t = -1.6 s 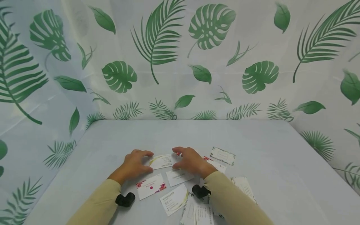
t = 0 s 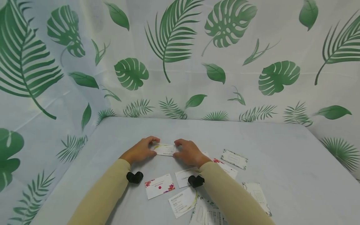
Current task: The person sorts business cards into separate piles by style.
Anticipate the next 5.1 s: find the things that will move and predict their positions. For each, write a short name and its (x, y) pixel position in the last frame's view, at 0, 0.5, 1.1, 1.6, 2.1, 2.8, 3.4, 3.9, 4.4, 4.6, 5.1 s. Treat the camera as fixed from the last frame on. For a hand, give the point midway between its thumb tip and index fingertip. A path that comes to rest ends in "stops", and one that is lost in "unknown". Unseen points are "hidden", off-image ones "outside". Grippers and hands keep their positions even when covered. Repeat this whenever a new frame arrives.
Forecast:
white business card with yellow-green swoosh: (185, 178) (185, 178) (185, 178) (185, 178) (185, 178) (189, 178) (188, 176) (186, 167) (172, 150) (169, 147) (166, 143)
left hand: (165, 147) (165, 145) (165, 142) (166, 140) (178, 158) (190, 179) (187, 176) (181, 166) (170, 148) (167, 145) (164, 142)
right hand: (180, 148) (181, 145) (181, 141) (184, 141) (204, 161) (205, 173) (205, 173) (201, 164) (188, 149) (184, 146) (181, 142)

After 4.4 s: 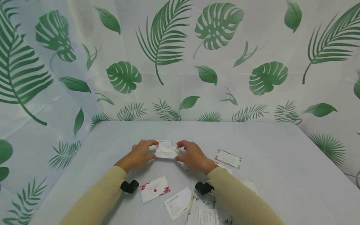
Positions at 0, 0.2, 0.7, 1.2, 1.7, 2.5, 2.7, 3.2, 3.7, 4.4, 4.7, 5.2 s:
white business card with yellow-green swoosh: (167, 152) (163, 148) (160, 145) stops
white business card with yellow-green swoosh: (178, 203) (178, 203) (178, 203) (178, 203) (178, 203) (178, 203) (178, 203) (178, 203) (179, 204) (180, 194) (180, 193) (181, 191)
left hand: (164, 150) (161, 147) (158, 144) (157, 144) (156, 143) (166, 147) (170, 154) (177, 176) (178, 209) (181, 194) (180, 195) (181, 190)
right hand: (182, 150) (179, 147) (175, 143) (176, 143) (175, 143) (183, 145) (187, 152) (192, 179) (195, 205) (194, 195) (194, 192) (194, 187)

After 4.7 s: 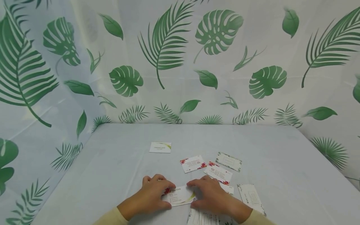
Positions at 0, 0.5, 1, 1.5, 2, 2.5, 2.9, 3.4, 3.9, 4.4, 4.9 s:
white business card with yellow-green swoosh: (180, 196) (181, 193) (181, 190) (181, 188) (181, 186) (185, 183) (183, 179) (171, 159) (164, 149) (160, 148) (160, 148)
left hand: (180, 196) (181, 192) (180, 189) (180, 188) (179, 186) (182, 185) (179, 178) (169, 157) (164, 148) (160, 146) (160, 146)
right hand: (194, 194) (194, 189) (196, 187) (196, 185) (197, 183) (201, 181) (199, 176) (187, 159) (178, 149) (174, 147) (174, 147)

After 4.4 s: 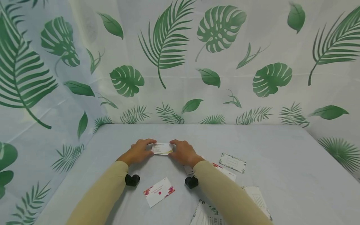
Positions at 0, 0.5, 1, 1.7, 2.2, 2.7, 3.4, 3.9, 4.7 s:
left hand: (162, 147) (161, 147) (161, 147) (172, 151) (182, 167) (192, 171) (203, 191) (209, 209) (205, 221)
right hand: (176, 148) (176, 148) (177, 147) (199, 151) (216, 162) (218, 167) (231, 182) (229, 207) outside

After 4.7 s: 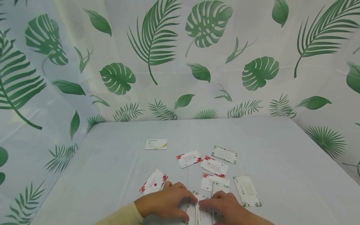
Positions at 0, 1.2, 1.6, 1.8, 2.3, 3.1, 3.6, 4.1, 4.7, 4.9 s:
white business card with yellow-green swoosh: (205, 216) (204, 217) (205, 217) (204, 216) (200, 216) (200, 218) (196, 215) (192, 202) (172, 165) (164, 153)
left hand: (199, 211) (197, 208) (197, 208) (196, 209) (193, 210) (192, 210) (192, 211) (191, 202) (171, 164) (164, 153)
right hand: (208, 214) (204, 218) (206, 220) (207, 220) (204, 213) (205, 215) (203, 210) (202, 198) (189, 164) (182, 153)

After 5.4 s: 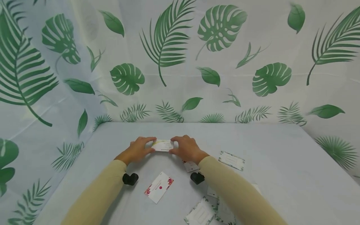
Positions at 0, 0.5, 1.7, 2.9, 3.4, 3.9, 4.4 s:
red floral business card with text: (191, 166) (191, 166) (191, 166) (194, 160) (189, 149) stops
left hand: (163, 144) (162, 145) (181, 149) (194, 159) (189, 149) (188, 146) (180, 163)
right hand: (176, 146) (175, 146) (198, 153) (207, 159) (202, 149) (201, 148) (196, 159)

